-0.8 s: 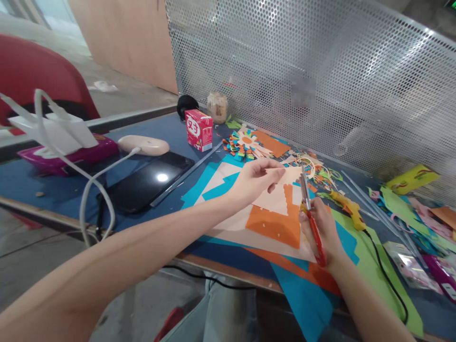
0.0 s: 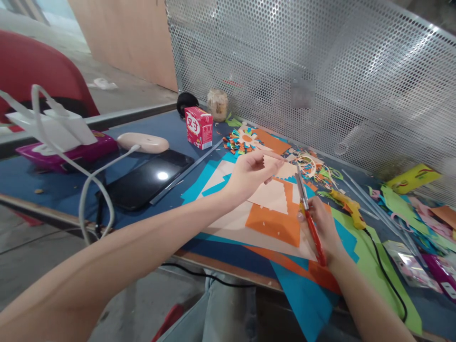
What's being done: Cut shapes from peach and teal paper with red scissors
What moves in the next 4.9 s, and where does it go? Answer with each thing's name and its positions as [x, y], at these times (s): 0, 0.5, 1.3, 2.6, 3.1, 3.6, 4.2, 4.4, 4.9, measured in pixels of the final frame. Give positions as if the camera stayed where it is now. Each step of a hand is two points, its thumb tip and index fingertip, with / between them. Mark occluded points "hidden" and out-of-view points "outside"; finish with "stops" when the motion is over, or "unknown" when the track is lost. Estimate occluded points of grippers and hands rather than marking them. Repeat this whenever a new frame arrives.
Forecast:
peach zigzag-edged paper circle: [285, 169] [287, 171] [292, 183] [291, 167] [288, 165] [280, 160] stops
left hand: [284, 163]/[280, 166] [285, 166]/[283, 166] [294, 183]/[287, 188] [287, 169]/[289, 169] [282, 160]/[282, 160] [274, 155]/[278, 143] [279, 160]/[275, 149] stops

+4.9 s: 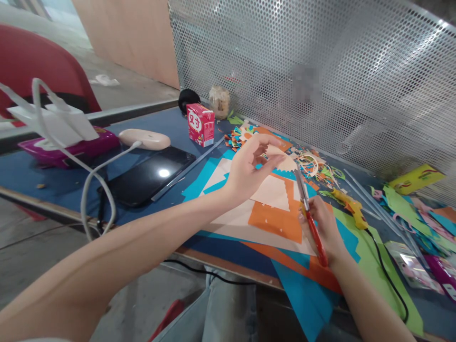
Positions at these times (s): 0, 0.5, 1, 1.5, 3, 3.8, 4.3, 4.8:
peach zigzag-edged paper circle: [284, 161] [284, 162] [284, 162] [284, 163] [294, 176] [297, 186] [296, 182] [287, 168]
left hand: [282, 157]/[277, 148] [282, 158]/[279, 150] [283, 159]/[279, 151] [282, 160]/[280, 152] [291, 174]/[288, 160] [298, 181]/[291, 182] [294, 177]/[289, 177] [285, 165]/[290, 163]
right hand: [294, 213]/[304, 214] [295, 213]/[305, 214] [294, 212]/[304, 213] [296, 214]/[304, 215] [297, 210]/[309, 216] [297, 211]/[308, 215] [299, 209]/[313, 215] [299, 201]/[309, 206]

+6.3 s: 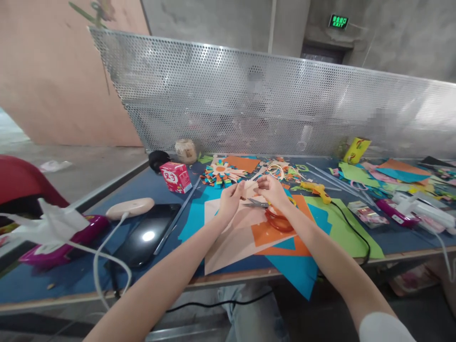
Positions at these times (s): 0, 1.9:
left hand: [245, 181]/[242, 195] [245, 208]/[240, 199]

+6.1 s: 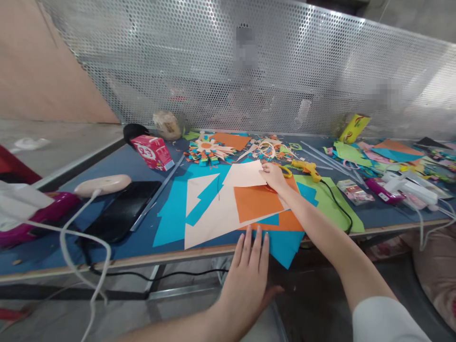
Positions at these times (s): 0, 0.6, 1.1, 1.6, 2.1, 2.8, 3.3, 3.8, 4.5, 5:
peach zigzag-edged paper circle: hidden hidden hidden hidden [250, 165] [239, 169] [244, 172] [253, 178] [252, 189] [249, 193]
small peach paper sheet: hidden [245, 170] [236, 160] [233, 183] [226, 194] stops
left hand: [290, 301]/[285, 248] [254, 206]/[262, 216] [222, 147]/[221, 151] [235, 171]/[235, 171] [232, 166]/[232, 164] [243, 167]/[240, 165] [245, 167]/[243, 170] [240, 178]/[249, 163] [235, 168]/[243, 157] [222, 180]/[226, 170]

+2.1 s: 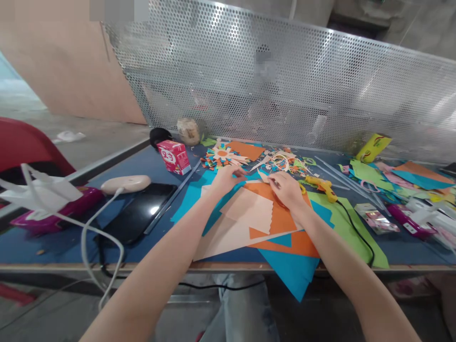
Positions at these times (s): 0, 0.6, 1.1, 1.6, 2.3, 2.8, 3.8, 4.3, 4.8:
peach zigzag-edged paper circle: [264, 178] [254, 181] [259, 186] [267, 192] [265, 203] [262, 207] stops
teal paper strip: hidden hidden hidden hidden hidden [244, 179] [240, 179] [239, 171] [238, 163]
left hand: [245, 177]/[246, 174] [257, 179]/[254, 176] [260, 179]/[257, 181] [252, 189]/[262, 175] [252, 181]/[259, 170] [234, 189]/[238, 180] [236, 181]/[232, 177] unknown
right hand: [270, 180]/[266, 180] [267, 185]/[266, 174] [266, 185]/[267, 192] [274, 187]/[275, 192] [268, 198]/[272, 203] [270, 199]/[264, 194] [258, 211]/[246, 198] [261, 203]/[256, 203] [269, 191]/[262, 186]

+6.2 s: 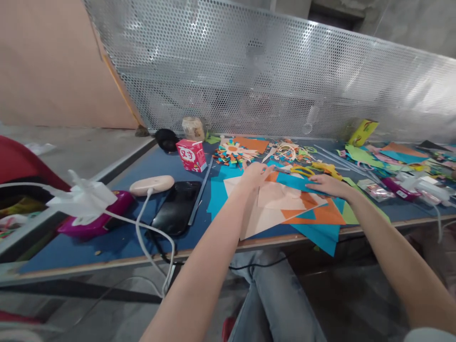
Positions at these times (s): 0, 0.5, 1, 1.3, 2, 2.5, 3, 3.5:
red-handled scissors: [301, 172] [301, 172] [301, 172] [301, 172] [301, 172] [316, 172] [323, 150] [326, 150]
teal paper strip: [295, 182] [306, 196] [295, 184] [288, 176] [287, 188] [283, 177] [270, 163] [283, 172]
left hand: [270, 167]/[266, 174] [258, 163]/[259, 151] [276, 160]/[274, 159] [289, 171]/[283, 173] [293, 182]/[281, 183] [286, 170]/[279, 171] [273, 153]/[265, 159] [287, 157]/[277, 164]
right hand: [301, 186]/[309, 189] [311, 198]/[313, 202] unknown

